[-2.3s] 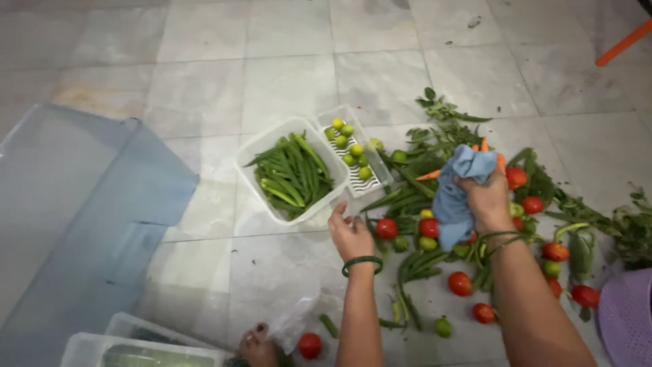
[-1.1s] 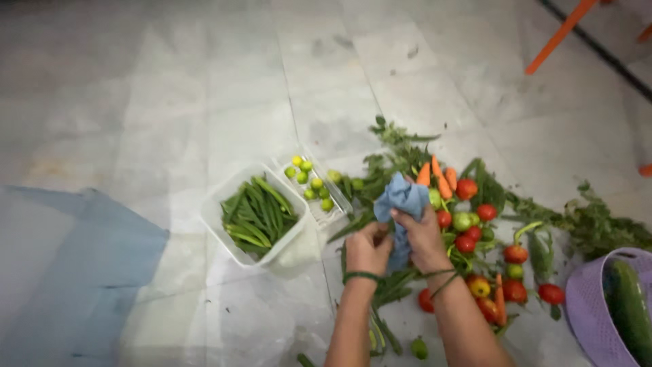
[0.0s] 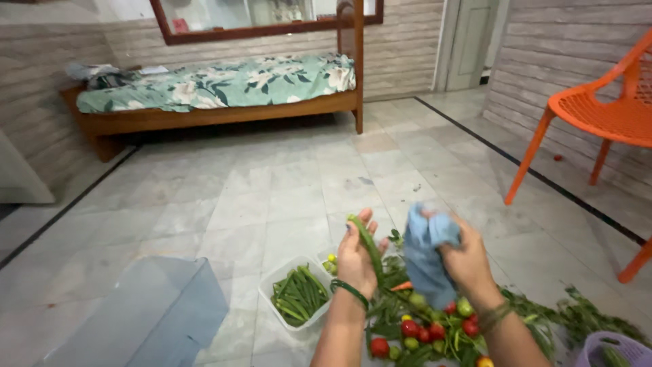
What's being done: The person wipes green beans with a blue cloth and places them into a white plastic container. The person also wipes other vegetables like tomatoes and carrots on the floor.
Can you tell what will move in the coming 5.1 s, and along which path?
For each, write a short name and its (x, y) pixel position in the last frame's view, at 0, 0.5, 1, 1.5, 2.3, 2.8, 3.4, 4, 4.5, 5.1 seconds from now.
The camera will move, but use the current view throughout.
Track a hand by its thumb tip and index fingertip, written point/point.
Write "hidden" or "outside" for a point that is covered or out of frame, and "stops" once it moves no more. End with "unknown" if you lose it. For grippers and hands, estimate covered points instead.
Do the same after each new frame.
blue cloth: (429, 250) (411, 276) (350, 261) (344, 248) (337, 269) (425, 265) (426, 283) (444, 279) (438, 270) (385, 249)
green okra pod: (368, 245) (358, 249) hidden hidden (303, 301) (294, 307) stops
green okra pod: hidden hidden hidden hidden hidden hidden hidden hidden (392, 310) (389, 289)
left hand: (349, 223)/(365, 213) (329, 227)/(345, 219) (316, 232)/(337, 215) (323, 228)/(344, 210) (312, 299)/(305, 296) (368, 292)/(362, 283) (405, 290)/(394, 287) (396, 295)/(388, 285) (393, 303)/(390, 301) (387, 261)/(389, 255)
right hand: (431, 236)/(422, 214) (415, 295)/(399, 282) (366, 280)/(340, 261) (372, 267)/(337, 242) (349, 269)/(334, 247) (429, 259)/(425, 245) (434, 279)/(429, 276) (448, 277)/(448, 269) (443, 268)/(443, 261) (397, 267)/(384, 238)

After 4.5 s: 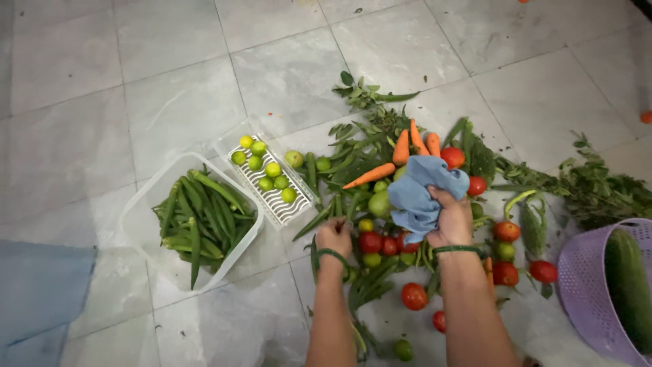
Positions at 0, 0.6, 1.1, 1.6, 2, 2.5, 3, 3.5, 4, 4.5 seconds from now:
blue cloth: (423, 192) (331, 280) outside outside outside outside (250, 241) (357, 183) (397, 204) (368, 212)
green okra pod: (346, 214) (343, 230) (334, 269) (297, 292) (112, 258) (154, 246) (225, 159) (214, 206) stops
left hand: (348, 223)/(344, 216) (337, 250)/(342, 228) outside/(361, 324) outside unknown
right hand: (432, 189)/(433, 175) (361, 306)/(327, 265) outside/(538, 341) outside unknown

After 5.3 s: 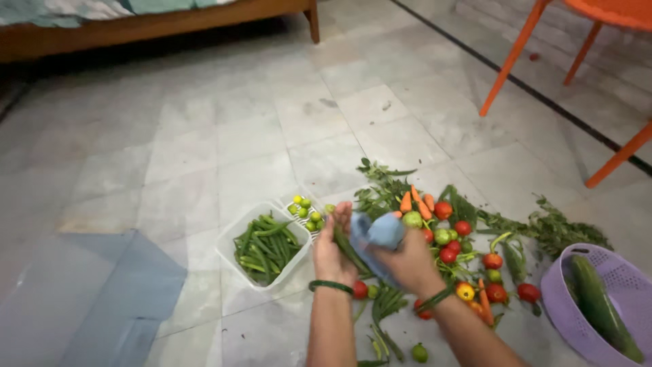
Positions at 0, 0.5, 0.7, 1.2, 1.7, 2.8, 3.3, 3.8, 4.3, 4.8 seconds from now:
blue cloth: (376, 241) (359, 289) (368, 235) (375, 248) (348, 283) (308, 208) (379, 238) (365, 240) (345, 205) (414, 232)
green okra pod: (350, 251) (312, 225) (329, 228) (303, 231) (296, 228) (271, 229) stops
green okra pod: hidden hidden hidden hidden hidden hidden hidden (351, 249) (351, 238) (351, 219)
left hand: (328, 213)/(343, 202) (284, 212)/(301, 192) (300, 220)/(310, 191) (270, 217)/(281, 211) (248, 228)/(273, 207) (279, 261)/(267, 250) (348, 260)/(343, 251) (354, 247)/(350, 241) (343, 207)/(344, 199) (341, 215)/(336, 202)
right hand: (363, 245)/(366, 232) (383, 290)/(340, 270) (371, 256)/(344, 217) (394, 258)/(351, 227) (372, 299)/(329, 275) (308, 215)/(308, 195) (375, 239)/(377, 233) (365, 245)/(370, 229) (355, 224)/(351, 192) (414, 245)/(401, 218)

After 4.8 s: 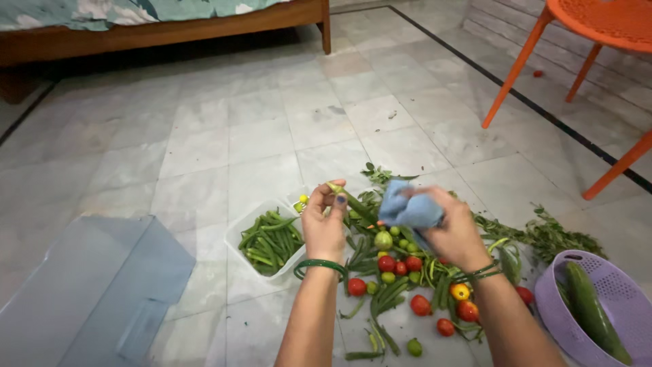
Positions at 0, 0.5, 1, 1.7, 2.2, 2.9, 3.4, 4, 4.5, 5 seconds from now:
blue cloth: (410, 211) (405, 258) (382, 242) (408, 229) (367, 221) (349, 221) (363, 207) (392, 240) (380, 230) (376, 185)
green okra pod: (354, 204) (369, 226) (346, 213) hidden hidden (322, 198) (267, 210) hidden hidden hidden
bunch of okra pods: hidden hidden hidden hidden hidden hidden hidden hidden (357, 236) (363, 201)
left hand: (345, 196)/(341, 185) (367, 232)/(373, 221) (347, 213)/(356, 208) (376, 246)/(381, 226) (355, 208)/(369, 195) (321, 216)/(324, 207) (306, 257)/(297, 244) (371, 254)/(357, 242) (365, 242)/(358, 229) (359, 200)/(369, 191)
right hand: (410, 223)/(398, 198) (395, 256)/(374, 238) (362, 256)/(365, 230) (389, 234)/(394, 205) (363, 245)/(364, 199) (339, 227)/(340, 220) (356, 207)/(359, 200) (387, 240)/(389, 237) (376, 232)/(379, 227) (374, 196)/(374, 175)

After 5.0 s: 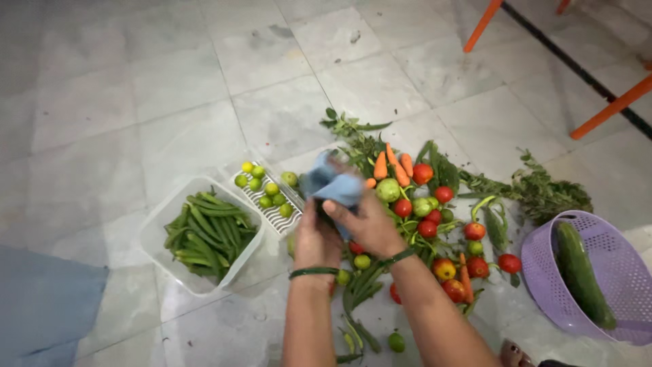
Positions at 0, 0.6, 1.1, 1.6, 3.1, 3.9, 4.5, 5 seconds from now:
blue cloth: (334, 186) (337, 269) (333, 349) hidden (432, 193) (507, 162) (485, 117) (366, 202)
bunch of okra pods: (318, 202) (287, 220) (209, 264) outside (324, 122) (319, 112) (384, 127) (261, 127)
left hand: (312, 201)/(326, 185) (303, 252)/(318, 234) (183, 235)/(202, 201) unknown
right hand: (333, 204)/(330, 169) (354, 284)/(351, 265) outside/(312, 316) unknown

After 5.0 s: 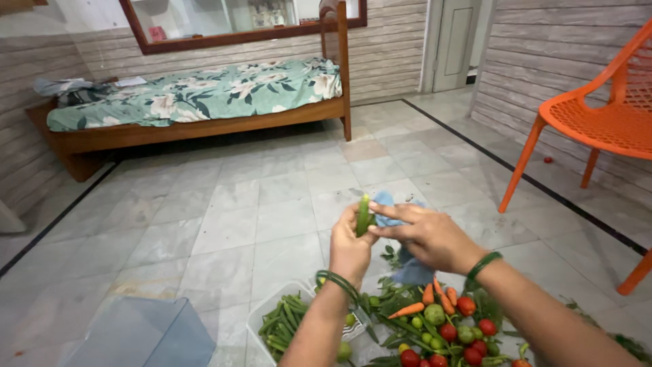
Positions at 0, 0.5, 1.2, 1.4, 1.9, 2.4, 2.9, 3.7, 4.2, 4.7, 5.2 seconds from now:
blue cloth: (401, 240) (388, 215) (376, 231) (380, 243) (424, 229) (418, 278) (402, 246) (445, 204) (452, 249) (342, 280) (355, 306)
bunch of okra pods: (364, 217) (372, 231) (361, 215) (358, 210) (357, 226) (357, 214) (359, 205) (378, 225) (342, 210) (311, 261) (294, 303)
left hand: (379, 229)/(372, 205) (391, 231)/(388, 215) (335, 206)/(380, 206) (358, 210)/(369, 211) (346, 205)/(358, 202) (341, 194)/(353, 189) (345, 197)/(354, 192) (360, 207)/(370, 200) (325, 192)/(334, 190) (319, 265)/(319, 255) (303, 306)/(293, 307)
right hand: (405, 239)/(373, 230) (407, 233)/(375, 219) (385, 250)/(359, 223) (389, 255)/(363, 240) (425, 216)/(403, 198) (404, 261)/(390, 248) (388, 238)/(372, 199) (441, 190)/(435, 160) (430, 222)/(409, 207) (340, 258)/(327, 240) (355, 290)/(359, 274)

